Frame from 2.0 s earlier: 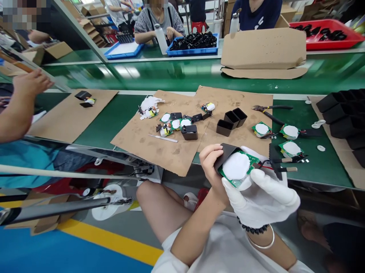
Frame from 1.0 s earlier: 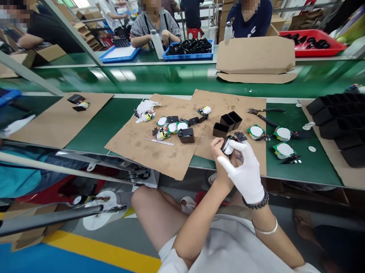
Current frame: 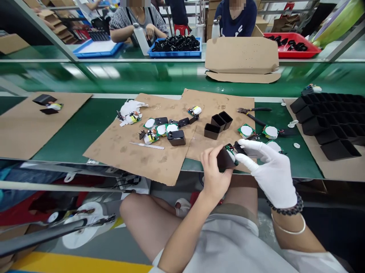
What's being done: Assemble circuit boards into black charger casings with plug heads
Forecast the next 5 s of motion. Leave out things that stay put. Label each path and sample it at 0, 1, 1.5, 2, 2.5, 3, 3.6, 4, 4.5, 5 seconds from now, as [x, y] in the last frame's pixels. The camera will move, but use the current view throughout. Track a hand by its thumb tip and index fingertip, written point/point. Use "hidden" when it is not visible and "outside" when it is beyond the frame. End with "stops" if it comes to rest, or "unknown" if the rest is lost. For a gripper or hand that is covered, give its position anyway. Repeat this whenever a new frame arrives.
black charger casing: [226, 159] [227, 149] [231, 150] [233, 151] [235, 153] [241, 151] [238, 153] [236, 152] [238, 151] [232, 156]
left hand: [231, 162]/[223, 146] [223, 161]/[218, 151] [207, 155]/[207, 151] [231, 144]/[239, 140] [230, 150]/[233, 140] [224, 152]/[229, 141] [232, 142]/[238, 142] [230, 143]/[234, 143] [234, 146]/[236, 143] [236, 150]/[236, 146]
right hand: [236, 154]/[237, 141] [229, 154]/[228, 148] [232, 154]/[233, 149] unknown

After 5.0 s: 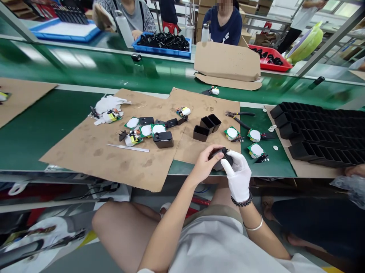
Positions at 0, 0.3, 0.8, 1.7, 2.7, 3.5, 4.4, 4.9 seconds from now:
black charger casing: [221, 159] [222, 159] [225, 163] [219, 163] [219, 157] [213, 163] [214, 163] [215, 162]
circuit board with yellow transformer: [214, 91] [214, 91] [214, 91] [189, 86] [195, 117] stops
left hand: [225, 152]/[224, 149] [223, 154]/[225, 149] [222, 163]/[227, 156] [194, 89]/[187, 83] [202, 116]/[205, 112] [214, 174]/[216, 154] [217, 173]/[215, 155] [214, 168]/[213, 153]
right hand: [222, 159]/[226, 152] [220, 161]/[224, 153] [221, 166]/[222, 158] [221, 157]/[224, 149] [221, 157]/[225, 148] [211, 162]/[211, 150] [210, 157]/[211, 150] [205, 165]/[210, 155]

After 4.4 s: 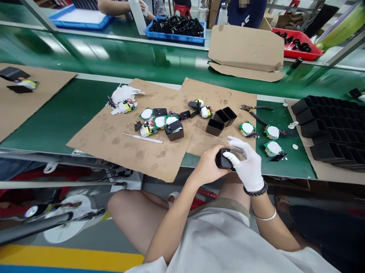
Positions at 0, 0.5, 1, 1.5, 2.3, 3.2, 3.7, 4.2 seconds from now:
black charger casing: [224, 159] [226, 157] [232, 152] [233, 151] [245, 135] [236, 81] [221, 83] [221, 83]
green circuit board with plug head: [360, 96] [360, 96] [360, 96] [360, 96] [360, 96] [360, 96] [352, 70] [344, 46]
left hand: [230, 170]/[229, 151] [227, 164]/[227, 149] [223, 157]/[218, 136] [219, 153]/[220, 143] [218, 152]/[222, 151] [219, 155]/[223, 153] unknown
right hand: [224, 152]/[226, 146] [219, 160]/[224, 150] [233, 153]/[232, 151] [237, 150]/[239, 147] [265, 134]/[251, 132] [240, 71]/[243, 70] unknown

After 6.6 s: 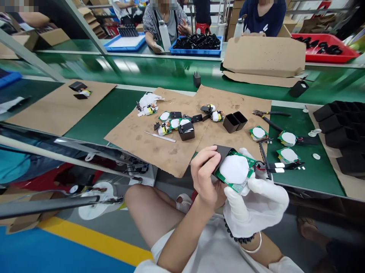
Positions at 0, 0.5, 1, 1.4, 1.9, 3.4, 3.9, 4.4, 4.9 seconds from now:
black charger casing: [222, 160] [223, 161] [218, 158] [224, 149] [231, 167] [234, 177] [232, 173] [229, 175] [228, 176]
green circuit board with plug head: hidden [233, 170] [225, 162] [230, 150] [233, 168] [250, 179] [257, 184] [267, 190] [257, 189]
left hand: [227, 176]/[222, 156] [226, 175]/[222, 159] [222, 167]/[219, 159] [231, 159]/[224, 151] [238, 187]/[224, 162] [242, 195]/[236, 172] [236, 191]/[230, 164] [232, 189]/[235, 166] [235, 190]/[237, 167]

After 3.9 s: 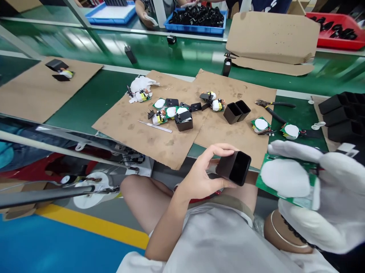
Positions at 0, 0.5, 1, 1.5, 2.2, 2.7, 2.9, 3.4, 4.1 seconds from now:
black charger casing: [234, 168] [232, 170] [230, 172] [229, 171] [229, 159] [234, 170] [227, 157] [231, 151] [231, 170]
green circuit board with plug head: [255, 176] [264, 183] [258, 182] [254, 181] [237, 161] [235, 170] [236, 156] [238, 146] [240, 171]
left hand: [237, 186]/[232, 158] [234, 184]/[240, 161] [237, 186]/[242, 162] [237, 184]/[240, 164] [239, 172]/[227, 146] [237, 197]/[238, 153] [237, 170]/[231, 141] [234, 156]/[227, 137] [237, 188]/[243, 163]

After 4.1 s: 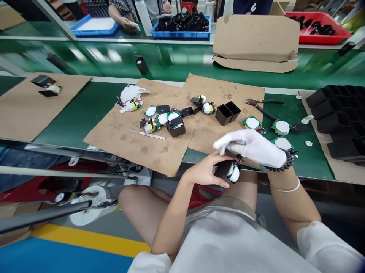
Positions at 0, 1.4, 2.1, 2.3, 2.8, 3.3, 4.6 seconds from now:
black charger casing: [226, 171] [228, 148] [229, 150] [230, 147] [237, 148] [240, 148] [256, 144]
left hand: [233, 190]/[237, 164] [240, 157]/[230, 137] [220, 162]/[211, 140] [206, 155]/[193, 133] [204, 147]/[198, 133] [239, 151]/[241, 138] [217, 136]/[220, 134]
right hand: [225, 150]/[216, 149] [232, 153]/[229, 142] [231, 154]/[232, 147] [231, 153]/[232, 146] [236, 151]/[235, 144] [235, 154]/[242, 134] [245, 151]/[246, 143]

